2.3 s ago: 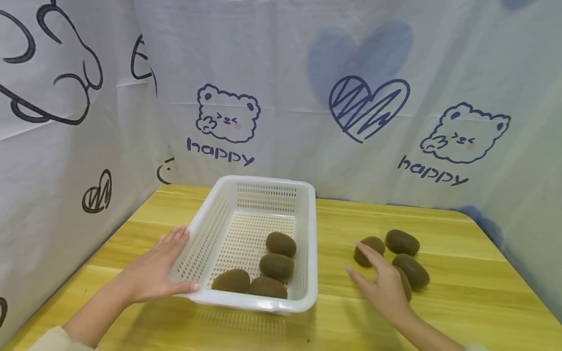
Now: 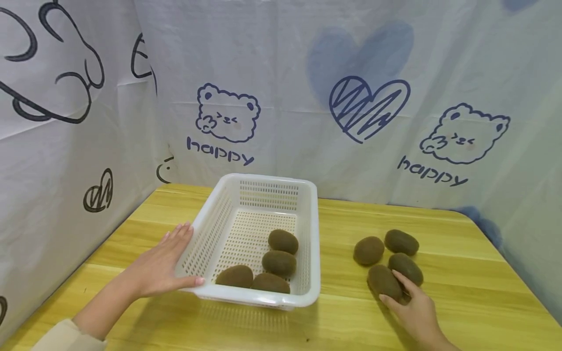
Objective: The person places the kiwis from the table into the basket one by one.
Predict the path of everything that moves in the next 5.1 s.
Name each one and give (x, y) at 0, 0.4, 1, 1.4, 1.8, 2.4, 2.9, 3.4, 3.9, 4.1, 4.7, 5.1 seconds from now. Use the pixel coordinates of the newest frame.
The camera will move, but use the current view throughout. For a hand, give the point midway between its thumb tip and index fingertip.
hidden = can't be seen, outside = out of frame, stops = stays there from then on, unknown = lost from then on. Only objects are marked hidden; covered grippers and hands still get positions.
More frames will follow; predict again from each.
brown kiwi: (385, 283) (377, 281) (375, 265) (372, 251) (361, 240) (332, 230) (311, 228) (279, 233) (256, 243) (253, 245) (246, 253) (244, 260)
right hand: (380, 278) (374, 275) (371, 259) (369, 245) (358, 236) (333, 226) (312, 225) (280, 229) (257, 236) (253, 238) (245, 246) (244, 250)

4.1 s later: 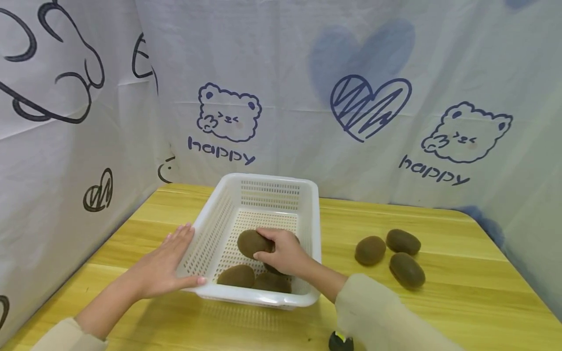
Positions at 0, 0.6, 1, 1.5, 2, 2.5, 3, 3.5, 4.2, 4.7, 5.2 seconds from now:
brown kiwi: (255, 245) (247, 253) (246, 260) stops
right hand: (255, 237) (246, 245) (246, 250) (252, 237) (274, 222) (299, 218) (327, 225) (348, 233) (366, 239) stops

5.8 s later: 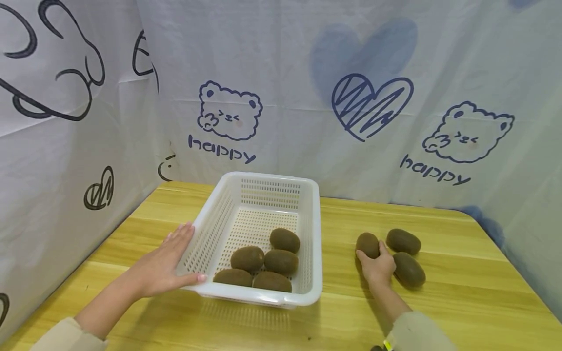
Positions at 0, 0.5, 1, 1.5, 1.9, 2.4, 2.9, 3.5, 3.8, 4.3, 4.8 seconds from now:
brown kiwi: (367, 246) (365, 240) (359, 233) (352, 227) (345, 224) (328, 214) (308, 208) (295, 213) (294, 213) stops
right hand: (365, 241) (362, 235) (356, 228) (349, 222) (342, 218) (325, 209) (305, 205) (292, 210) (291, 211) (290, 220) (294, 211)

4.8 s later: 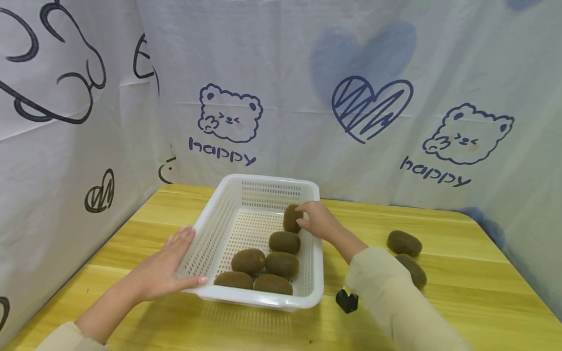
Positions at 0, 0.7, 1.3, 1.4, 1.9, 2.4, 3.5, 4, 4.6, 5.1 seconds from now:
right hand: (295, 213) (319, 212) (336, 218) (340, 219) (360, 231) (373, 241) (400, 263) stops

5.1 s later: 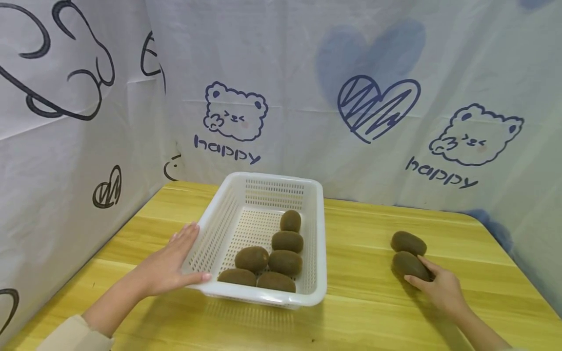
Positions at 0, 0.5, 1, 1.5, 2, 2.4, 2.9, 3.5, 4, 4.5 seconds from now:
brown kiwi: (410, 267) (400, 264) (391, 259) (380, 252) (372, 243) (360, 233) (337, 223) (307, 220) (285, 227) (266, 233)
right hand: (403, 260) (394, 258) (385, 253) (375, 247) (367, 238) (356, 229) (336, 220) (306, 218) (283, 223) (266, 229)

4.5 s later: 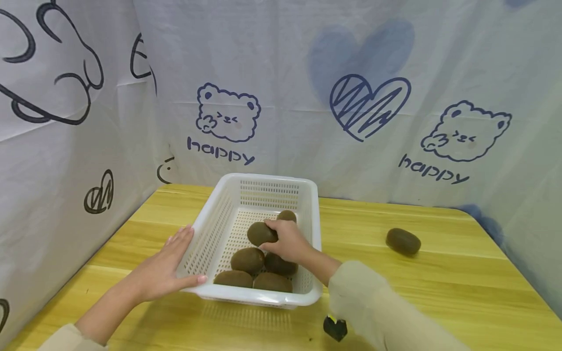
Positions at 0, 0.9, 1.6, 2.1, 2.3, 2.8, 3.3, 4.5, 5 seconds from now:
brown kiwi: (262, 234) (243, 229) stops
right hand: (261, 230) (283, 215) (325, 209) (346, 213) (352, 214) (365, 219) (381, 222) (396, 234) (399, 236)

